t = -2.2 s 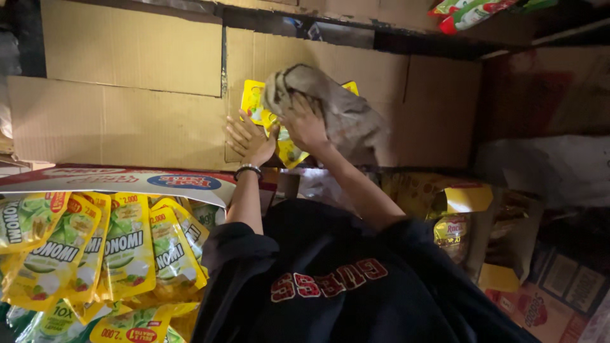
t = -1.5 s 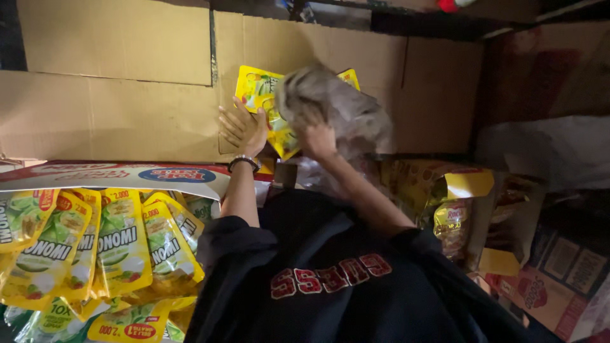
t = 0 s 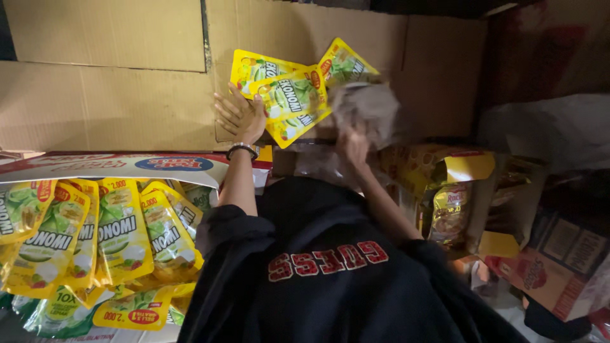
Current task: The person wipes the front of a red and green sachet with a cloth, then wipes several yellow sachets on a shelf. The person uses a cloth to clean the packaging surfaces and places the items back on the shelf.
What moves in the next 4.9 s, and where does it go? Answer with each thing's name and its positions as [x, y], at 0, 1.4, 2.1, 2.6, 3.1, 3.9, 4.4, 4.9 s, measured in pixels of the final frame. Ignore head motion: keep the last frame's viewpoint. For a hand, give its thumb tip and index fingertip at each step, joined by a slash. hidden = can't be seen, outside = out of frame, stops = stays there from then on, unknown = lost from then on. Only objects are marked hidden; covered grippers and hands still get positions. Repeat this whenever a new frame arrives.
grey-beige cloth: [366, 112] [392, 102] [396, 100] [361, 86] [354, 74] [364, 67] [363, 82] [297, 105]
bunch of yellow sachets: [295, 92] [308, 92] [331, 79] [303, 86] [292, 80] [296, 79] [297, 83] [248, 75]
left hand: [259, 96]/[228, 85] [313, 79]/[308, 76] [312, 78]/[311, 75] [278, 88]/[278, 92] [274, 89]/[273, 90] [261, 89]/[261, 88] [265, 93]/[266, 82] [268, 96]/[268, 85]
right hand: [343, 126]/[341, 110] [364, 103]/[379, 87] [360, 101]/[379, 83] [337, 99]/[337, 93] [310, 91]/[306, 82] [334, 73]/[333, 77] [315, 108]/[326, 81] [288, 72]/[286, 61]

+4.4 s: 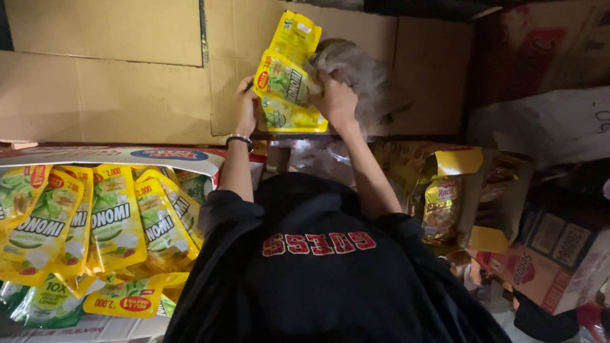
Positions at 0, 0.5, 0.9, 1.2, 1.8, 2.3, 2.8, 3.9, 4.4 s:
grey-beige cloth: [353, 76] [288, 97] [339, 80] [322, 87] [308, 76] [328, 111] [332, 87] [331, 103] [346, 81]
bunch of yellow sachets: [289, 78] [241, 70] [263, 74] [260, 75] [240, 71] [263, 73] [262, 76] [260, 69] [265, 74]
right hand: [305, 101]/[317, 75] [279, 64]/[277, 54] [356, 58]/[350, 65] [295, 102]/[295, 92] [271, 90]/[274, 84] [305, 141]/[303, 129] [312, 96]/[304, 89] [296, 121]/[296, 115] [322, 74]/[322, 76]

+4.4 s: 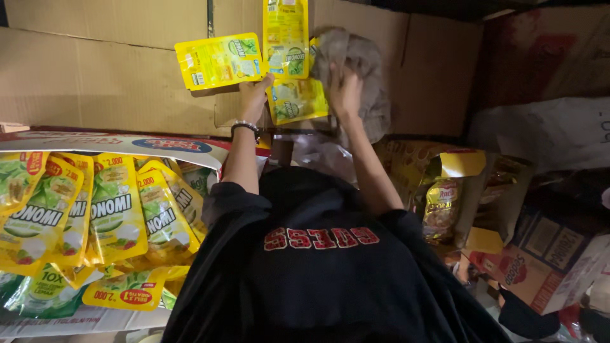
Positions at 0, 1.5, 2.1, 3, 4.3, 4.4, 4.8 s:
grey-beige cloth: [355, 78] [282, 37] [283, 26] [276, 17] [258, 22] [257, 22] [256, 32]
bunch of yellow sachets: [272, 65] [270, 90] [266, 87] [271, 88] [282, 91] [285, 91] [302, 95]
left hand: [271, 76]/[267, 71] [259, 63]/[256, 50] [271, 68]/[270, 62] [265, 67]/[263, 59] [222, 40]/[224, 20] [232, 44]/[220, 27] [251, 61]/[245, 44]
right hand: [331, 69]/[330, 72] [225, 65]/[225, 67] [248, 68]/[246, 60] [216, 39]/[216, 37] [210, 62]/[197, 38] [202, 59]/[199, 42] [216, 90]/[205, 78]

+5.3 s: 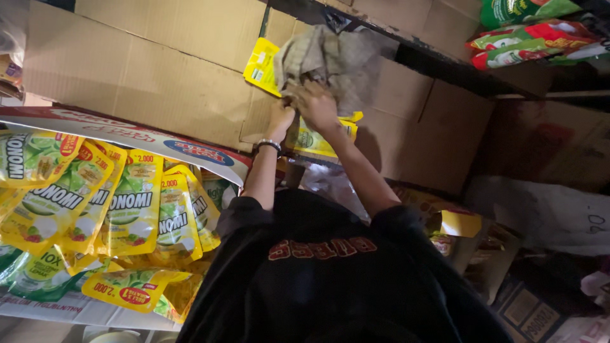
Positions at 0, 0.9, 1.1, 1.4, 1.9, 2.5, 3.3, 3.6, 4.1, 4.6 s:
grey-beige cloth: [329, 65] [396, 72] [343, 90] [367, 77] [348, 87] [385, 112] [392, 104] [384, 88] [387, 79] [385, 83]
bunch of yellow sachets: [300, 110] [314, 101] [284, 77] [301, 98] [284, 75] [311, 99] [313, 98] [307, 94] stops
left hand: [294, 106]/[298, 99] [302, 104]/[303, 102] [298, 106]/[301, 104] [303, 104]/[303, 102] [300, 103]/[302, 102] [302, 103]/[303, 102] stops
right hand: [296, 100]/[292, 88] [377, 85]/[371, 91] [308, 130]/[312, 119] [333, 109]/[334, 101] [309, 129]/[313, 116] [356, 145]/[356, 141] [353, 111]/[355, 102] [338, 102]/[337, 93] [334, 67]/[337, 51] [341, 92]/[344, 80]

